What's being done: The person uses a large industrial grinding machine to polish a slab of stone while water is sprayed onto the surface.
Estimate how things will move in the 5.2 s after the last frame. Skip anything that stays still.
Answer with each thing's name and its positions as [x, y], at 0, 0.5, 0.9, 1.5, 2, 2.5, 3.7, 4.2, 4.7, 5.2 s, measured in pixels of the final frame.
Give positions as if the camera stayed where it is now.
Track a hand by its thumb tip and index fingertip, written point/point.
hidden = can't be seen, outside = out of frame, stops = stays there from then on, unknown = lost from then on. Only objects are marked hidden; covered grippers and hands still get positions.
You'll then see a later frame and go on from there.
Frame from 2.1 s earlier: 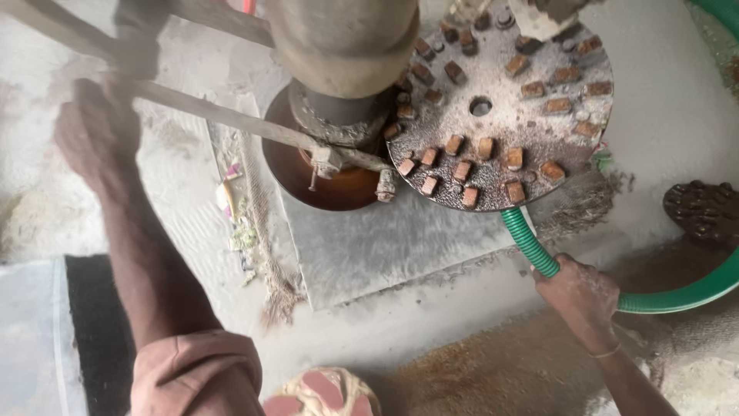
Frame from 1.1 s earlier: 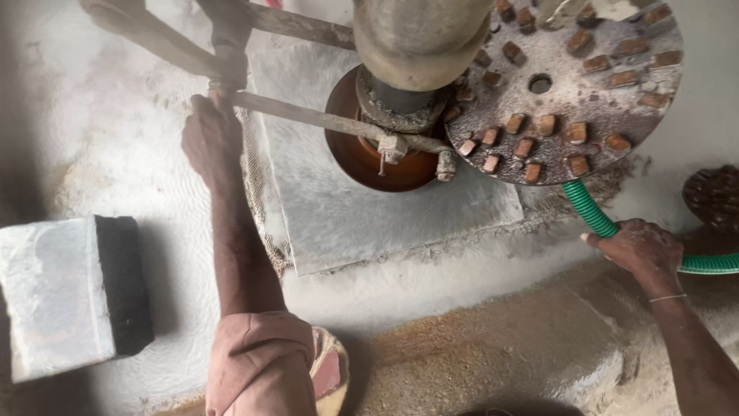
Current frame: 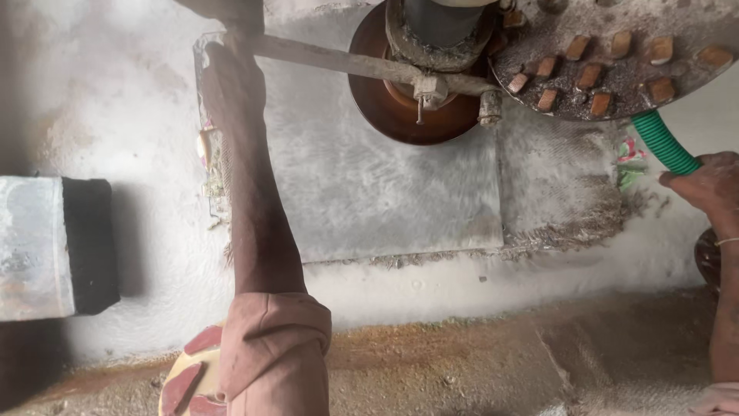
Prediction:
stone grinding machine: [436, 37] [428, 43] [424, 78] [421, 96] [422, 97] [418, 79] [428, 50] [438, 63] [442, 84] [442, 91]
green ribbed hose: [677, 158] [665, 161] [626, 219] [608, 255] [601, 264] [605, 225] [661, 136] [663, 191] [667, 224] [660, 241]
left hand: [234, 32]/[235, 65] [232, 38]/[230, 66] [242, 53]/[234, 89] [237, 44]/[228, 78] [243, 43]/[231, 81] [239, 32]/[229, 79] [255, 35]/[244, 54] [261, 48]/[259, 77] [274, 62]/[265, 88] [274, 66]/[264, 86]
right hand: [660, 168]/[685, 180] [655, 179]/[680, 188] [615, 231]/[649, 245] [594, 264]/[618, 276] [586, 273]/[616, 289] [597, 232]/[626, 244] [649, 146]/[666, 155] [663, 205]/[692, 216] [658, 236]/[689, 242] [647, 252]/[682, 255]

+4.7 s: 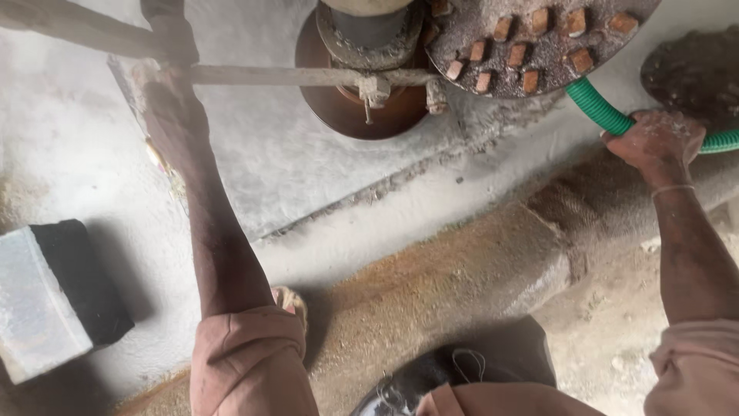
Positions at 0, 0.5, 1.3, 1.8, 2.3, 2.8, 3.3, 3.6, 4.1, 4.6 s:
stone grinding machine: [368, 37] [370, 45] [371, 54] [378, 50] [380, 60] [383, 52] [382, 58] [383, 61] [387, 57] [386, 65]
green ribbed hose: [614, 121] [611, 140] [618, 143] [632, 139] [634, 147] [641, 138] [638, 142] [645, 144] [645, 147] [632, 160]
left hand: [174, 64]/[176, 93] [175, 68]/[174, 91] [182, 73]/[189, 108] [191, 78]/[196, 113] [196, 82]/[200, 114] [200, 83]/[205, 116] stops
right hand: [608, 135]/[636, 134] [601, 154]/[632, 147] [611, 158]/[643, 157] [621, 157]/[657, 140] [625, 161]/[661, 158] [629, 155]/[666, 141] [632, 153]/[675, 131] [631, 154]/[674, 135] [631, 163]/[665, 167] [625, 177]/[656, 176]

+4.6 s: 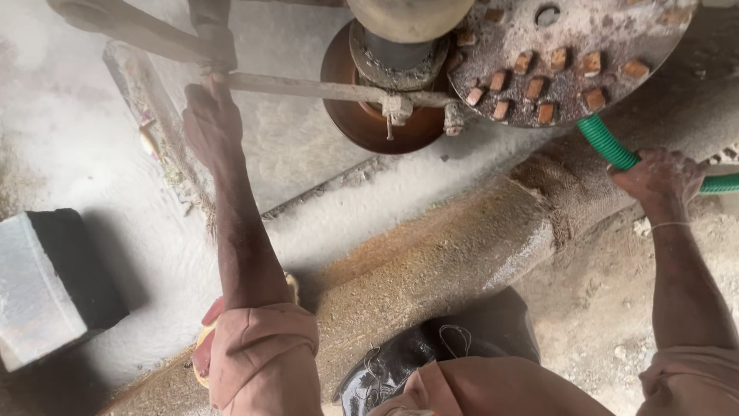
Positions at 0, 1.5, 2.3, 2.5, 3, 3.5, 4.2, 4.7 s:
stone grinding machine: [400, 58] [380, 24] [381, 21] [386, 20] [385, 15] [383, 17] [389, 14] [390, 18]
green ribbed hose: [619, 156] [630, 25] [627, 43] [637, 52] [632, 64] [624, 81] [626, 93] [626, 97]
left hand: [218, 71]/[217, 102] [195, 55]/[198, 87] [194, 59]/[195, 90] [195, 60]/[196, 88] [200, 65]/[203, 93] [202, 60]/[204, 89] [205, 55]/[207, 86] [208, 55]/[210, 84]
right hand: [612, 171]/[639, 171] [620, 32]/[634, 41] [627, 57]/[647, 65] [631, 65]/[649, 69] [626, 81]/[662, 58] [617, 96]/[650, 80] [615, 111]/[646, 107] [613, 113]/[652, 108]

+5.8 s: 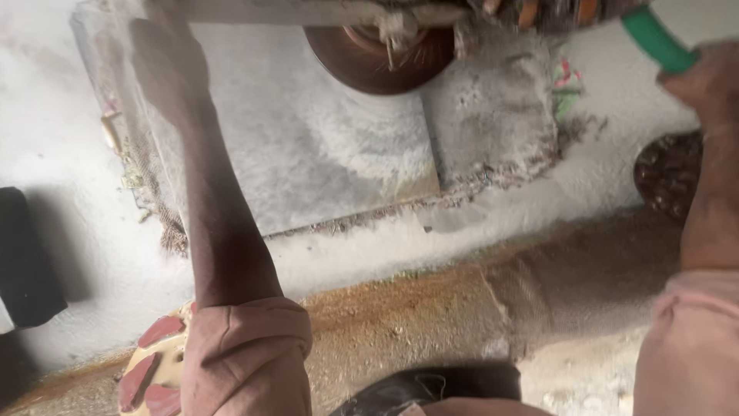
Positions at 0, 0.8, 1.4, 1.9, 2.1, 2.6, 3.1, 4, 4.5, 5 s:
stone grinding machine: [387, 12] outside [405, 6] [411, 3] [414, 12] outside outside outside outside outside
green ribbed hose: [676, 57] [673, 81] [649, 161] [646, 182] [646, 184] [646, 169] [650, 146] outside outside [610, 45]
left hand: outside/[177, 42] outside/[172, 35] outside/[188, 39] outside/[194, 34] outside/[193, 31] outside/[195, 15] outside/[198, 29] [150, 1]/[147, 25] outside/[120, 9] outside
right hand: [663, 63]/[685, 75] [671, 101]/[704, 105] [632, 176]/[676, 180] [630, 199]/[668, 217] [631, 197]/[666, 216] [630, 184]/[656, 197] [631, 155]/[670, 158] outside [649, 5]/[679, 6] [604, 54]/[632, 75]

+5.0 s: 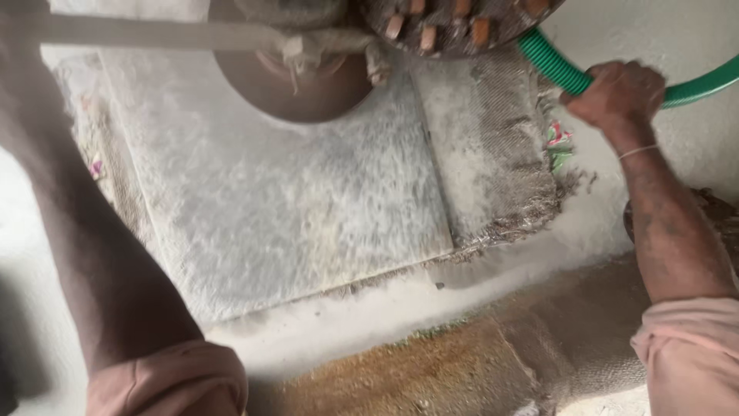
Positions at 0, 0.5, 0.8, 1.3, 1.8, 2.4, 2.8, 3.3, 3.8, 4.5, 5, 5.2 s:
stone grinding machine: [294, 12] [290, 10] [305, 15] [313, 17] [317, 12] [318, 12] [316, 7] [317, 4] outside outside outside [328, 2]
green ribbed hose: [572, 79] [563, 97] [569, 96] [585, 90] [612, 66] [627, 47] [625, 45] [636, 9] [627, 29] [645, 73] [640, 4] outside
left hand: [49, 30]/[37, 47] [52, 38]/[20, 40] [55, 38]/[8, 32] [89, 69]/[41, 63] [102, 68]/[73, 87] [113, 77]/[83, 92] [105, 80]/[79, 98] [102, 59]/[68, 74] [106, 65]/[74, 81] [111, 73]/[80, 88] [118, 43]/[88, 66] [117, 37]/[72, 55]
right hand: [568, 88]/[601, 105] [548, 113]/[580, 119] [552, 122]/[587, 128] [574, 118]/[605, 125] [609, 93]/[638, 95] [615, 65]/[643, 63] [619, 63]/[642, 72] [612, 35]/[636, 38] [617, 48]/[637, 48] [634, 87]/[655, 94] [613, 27]/[633, 35] [606, 17]/[625, 24]

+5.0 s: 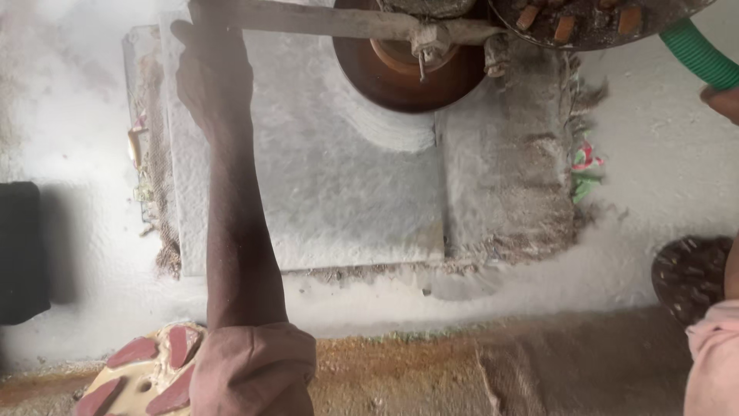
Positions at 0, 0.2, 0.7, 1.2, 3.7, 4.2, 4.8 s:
stone grinding machine: [425, 9] [426, 16] [422, 14] [418, 15] [416, 86] stops
green ribbed hose: [716, 69] [713, 45] [714, 55] [704, 72] [711, 83] [691, 157] [686, 172]
left hand: [229, 21]/[197, 36] [230, 15]/[186, 24] [229, 25]/[194, 25] [223, 31]/[195, 45] [206, 52]/[213, 69] [213, 67]/[219, 82] [218, 76]/[222, 81]
right hand: [683, 86]/[702, 98] [677, 75]/[695, 86] [673, 87]/[690, 98] [679, 92]/[696, 103] [678, 134]/[697, 139] [677, 173]/[699, 176] [670, 182]/[689, 187]

